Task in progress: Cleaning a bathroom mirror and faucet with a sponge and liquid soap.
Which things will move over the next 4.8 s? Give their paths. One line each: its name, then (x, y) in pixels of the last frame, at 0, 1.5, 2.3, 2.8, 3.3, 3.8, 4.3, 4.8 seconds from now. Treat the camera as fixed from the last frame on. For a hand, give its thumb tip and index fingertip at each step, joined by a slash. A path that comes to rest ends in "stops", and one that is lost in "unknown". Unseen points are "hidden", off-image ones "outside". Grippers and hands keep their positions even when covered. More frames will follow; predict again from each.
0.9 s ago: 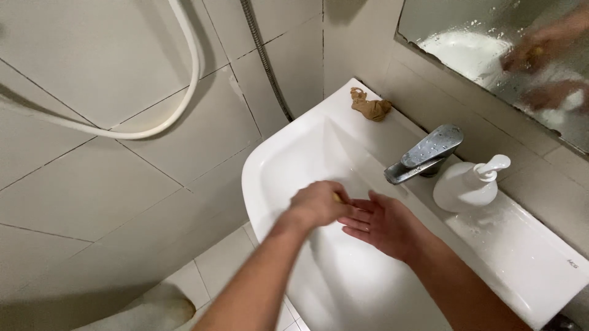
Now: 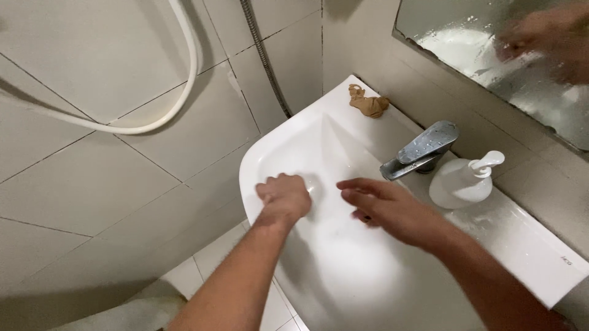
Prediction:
yellow and green sponge: hidden hidden hidden (325, 205) (347, 204) (383, 200) (388, 197) (346, 188)
chrome faucet lever: (429, 142) (434, 131) (439, 134) (439, 134) (439, 134) (432, 132) (429, 136) (414, 144)
left hand: (301, 205)/(297, 205) (386, 199)/(383, 193) (326, 197)/(339, 182) (336, 187)/(334, 195) (352, 182)/(345, 192) (371, 183)/(379, 189) (385, 181)/(377, 172) (341, 170)/(344, 173)
right hand: (342, 191)/(341, 190) (425, 138)/(420, 127) (374, 189)/(357, 183) (369, 177)/(360, 173) (369, 180)/(354, 193) (431, 133)/(404, 150) (416, 148)/(406, 146) (381, 169)/(369, 174)

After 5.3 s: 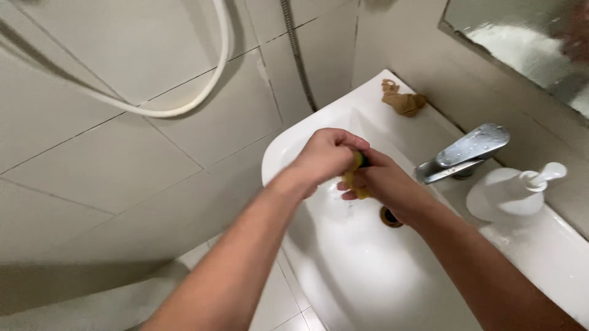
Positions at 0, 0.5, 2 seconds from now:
yellow and green sponge: (357, 172) hidden (422, 131)
crumpled brown rag: (403, 101) (403, 101) (381, 83)
left hand: (356, 160)/(369, 150) (324, 178)/(320, 180) (347, 143)/(350, 122)
right hand: (352, 173)/(341, 159) (327, 185)/(332, 198) (381, 86)/(395, 95)

